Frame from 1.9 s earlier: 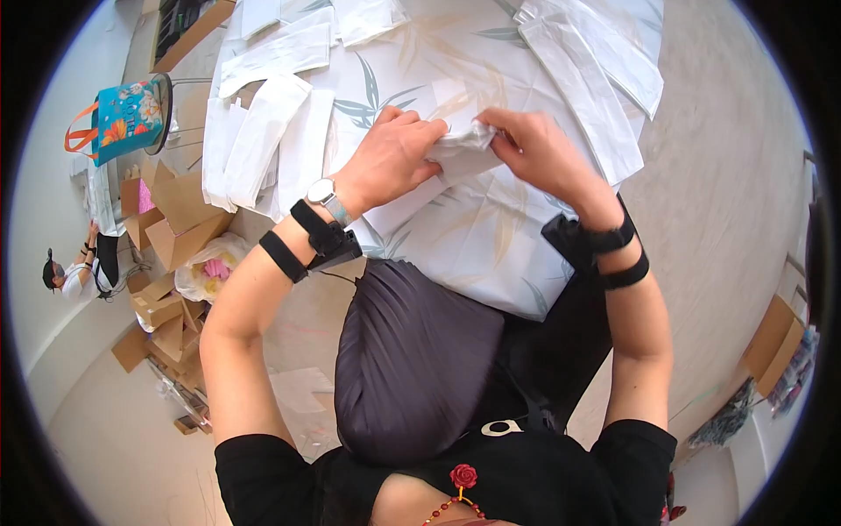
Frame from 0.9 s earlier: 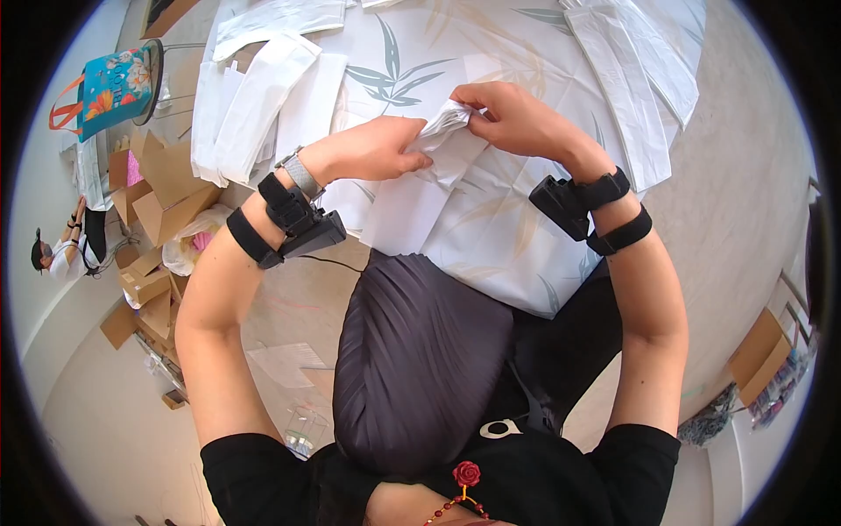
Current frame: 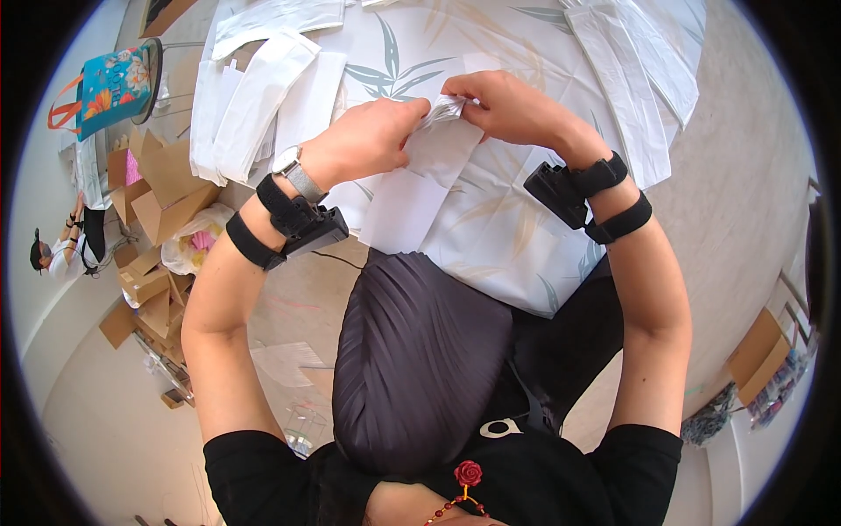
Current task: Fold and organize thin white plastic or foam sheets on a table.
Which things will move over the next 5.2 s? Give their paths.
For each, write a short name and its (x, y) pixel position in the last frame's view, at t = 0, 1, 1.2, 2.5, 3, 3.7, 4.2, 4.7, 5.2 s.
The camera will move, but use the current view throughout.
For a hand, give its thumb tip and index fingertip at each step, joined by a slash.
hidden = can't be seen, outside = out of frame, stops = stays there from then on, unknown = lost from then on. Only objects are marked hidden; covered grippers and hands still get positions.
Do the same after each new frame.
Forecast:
small white cardboard box: (403, 210) (407, 205) (405, 207) (397, 157) (400, 154) (422, 148) (427, 178) stops
folded bundle of white sheets: (443, 135) (427, 144) (416, 151) (421, 165) (427, 162) (471, 142) (479, 150) (479, 148) (472, 154)
left hand: (403, 155)/(415, 120) (421, 216)/(382, 131) (426, 221)/(383, 127) (424, 175)/(369, 111) (439, 173)/(376, 105) (417, 171)/(412, 104) (429, 203)/(441, 114) (429, 212)/(425, 121) (432, 212)/(416, 128)
right hand: (466, 105)/(446, 99) (442, 121)/(427, 115) (435, 132)/(420, 122) (443, 211)/(439, 181) (449, 204)/(448, 176) (483, 163)/(483, 156) (490, 145)/(477, 139) (501, 141)/(508, 130) (482, 150)/(487, 143)

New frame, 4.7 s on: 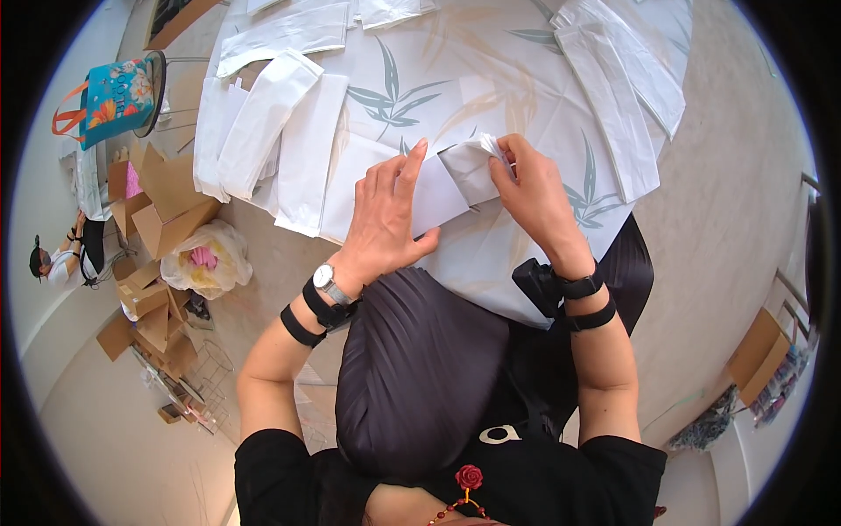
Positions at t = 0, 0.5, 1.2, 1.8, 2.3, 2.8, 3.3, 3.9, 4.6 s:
small white cardboard box: (426, 200) (425, 201) (424, 203) (424, 200) (425, 200) (426, 201) (426, 200) (427, 199) (428, 136)
folded bundle of white sheets: (473, 167) (467, 173) (468, 173) (466, 172) (463, 173) (467, 174) (459, 174) (452, 167) hidden
left hand: (426, 229)/(422, 143) (429, 229)/(413, 150) (430, 232)/(416, 151) (430, 231)/(416, 151) (431, 231)/(416, 152) (429, 231)/(417, 153) (431, 231)/(417, 153) (431, 231)/(418, 153) (426, 158)/(409, 106)
right hand: (494, 160)/(500, 149) (476, 169)/(480, 162) (484, 171)/(487, 155) (480, 179)/(487, 169) (482, 179)/(487, 174) (484, 168)/(485, 151) (472, 167)/(469, 153) (469, 177)/(462, 158) (464, 152)/(471, 108)

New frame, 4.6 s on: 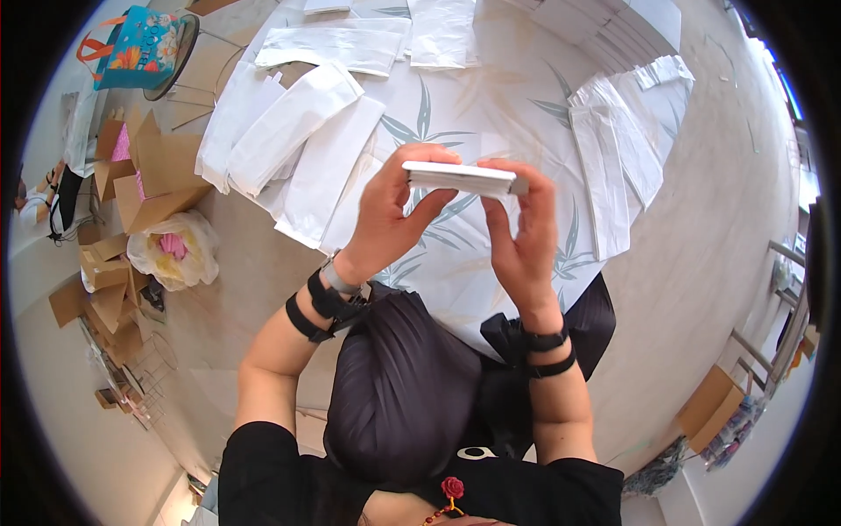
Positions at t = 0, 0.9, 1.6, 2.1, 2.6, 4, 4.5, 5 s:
small white cardboard box: (460, 179) (475, 164) (474, 159) (489, 203) (458, 322) (447, 357) (446, 354) (443, 347)
left hand: (450, 196)/(451, 149) (446, 173)/(459, 148) (465, 171)/(462, 135) (462, 194)/(435, 131) (396, 385)/(395, 334) (382, 428)/(394, 385) (382, 424)/(393, 387) (382, 415)/(394, 385)
right hand: (485, 198)/(503, 164) (492, 173)/(495, 144) (504, 153)/(497, 136) (531, 215)/(587, 172) (501, 374)/(542, 329) (520, 418)/(510, 376) (512, 415)/(505, 381) (506, 406)/(505, 376)

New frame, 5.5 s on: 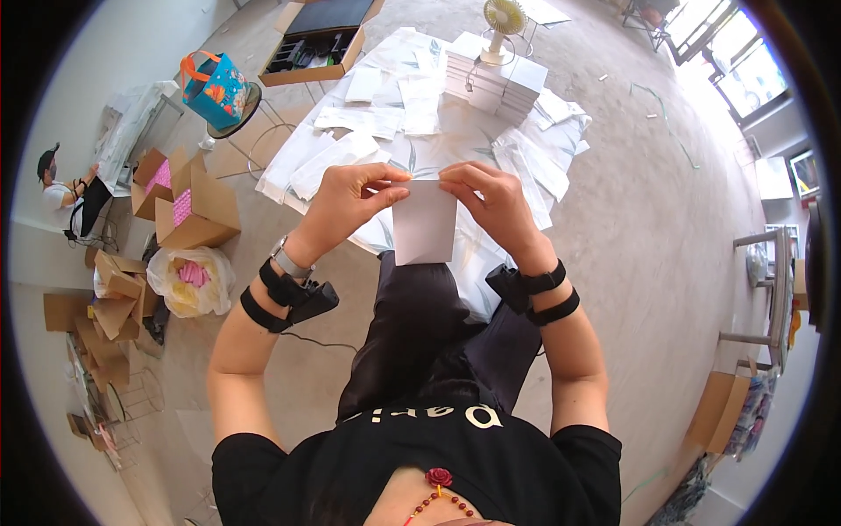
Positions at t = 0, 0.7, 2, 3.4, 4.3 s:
small white cardboard box: (424, 221) (455, 205) (549, 137) (539, 120) (539, 120)
left hand: (403, 193)/(406, 181) (412, 189)/(407, 150) (386, 233)/(383, 203) (385, 236)/(382, 206) unknown
right hand: (448, 187)/(447, 179) (480, 181)/(478, 166) (548, 149)/(560, 154) (557, 126)/(567, 135) (565, 107)/(570, 106)

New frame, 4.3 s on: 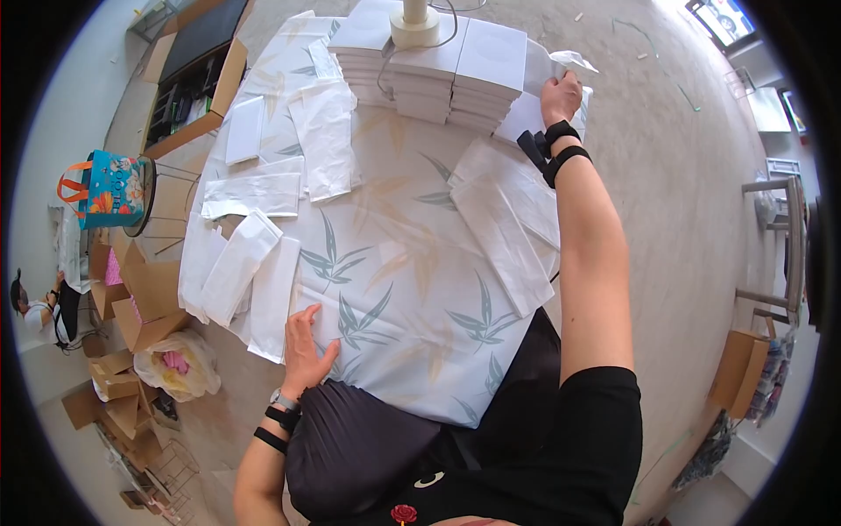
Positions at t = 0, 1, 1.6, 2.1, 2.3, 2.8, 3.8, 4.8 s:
small loose pile of white sheets: (557, 70) (560, 98) stops
stack of long white sheets: (503, 245) (503, 245) (503, 245) (503, 245) (503, 245) (503, 245) (503, 245) (497, 226)
right hand: (553, 79)/(560, 75) (569, 111)/(581, 115) (524, 242)/(539, 224) (525, 254)/(548, 235) (523, 253)/(548, 233) (534, 252)/(541, 241) (509, 247)/(516, 225) (516, 255)/(539, 239)

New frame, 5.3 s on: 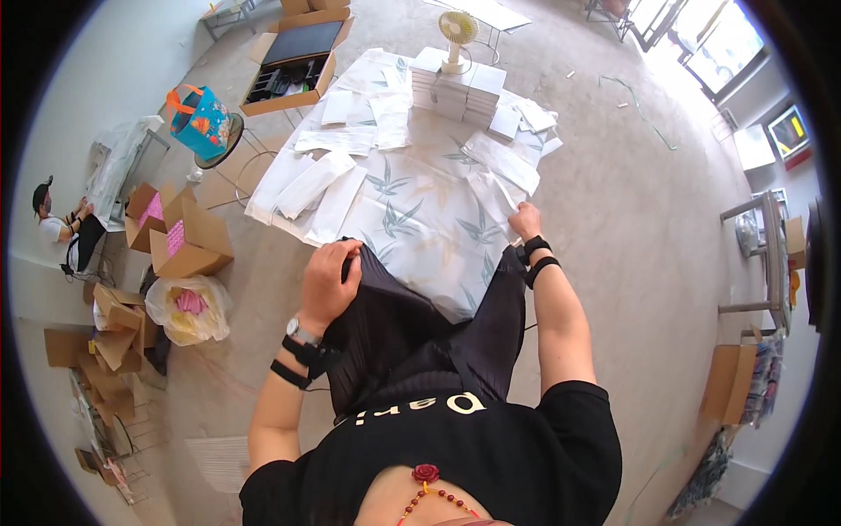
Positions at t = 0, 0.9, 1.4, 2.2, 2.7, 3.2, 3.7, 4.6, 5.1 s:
stack of long white sheets: (495, 203) (472, 296) (434, 272) (426, 207) stops
single long white sheet: hidden hidden hidden hidden hidden hidden hidden (430, 210) (439, 238)
left hand: (357, 259)/(359, 245) (420, 293)/(431, 273) (393, 273)/(396, 266) (373, 221)/(367, 212) (386, 216)/(379, 213) (384, 218)/(380, 214) (383, 214)/(381, 211) (403, 206)/(397, 200) (395, 238)/(389, 230)
right hand: (516, 213)/(517, 209) (521, 288)/(519, 262) (481, 264)/(485, 254) (470, 223)/(477, 208) (446, 239)/(443, 222) unknown

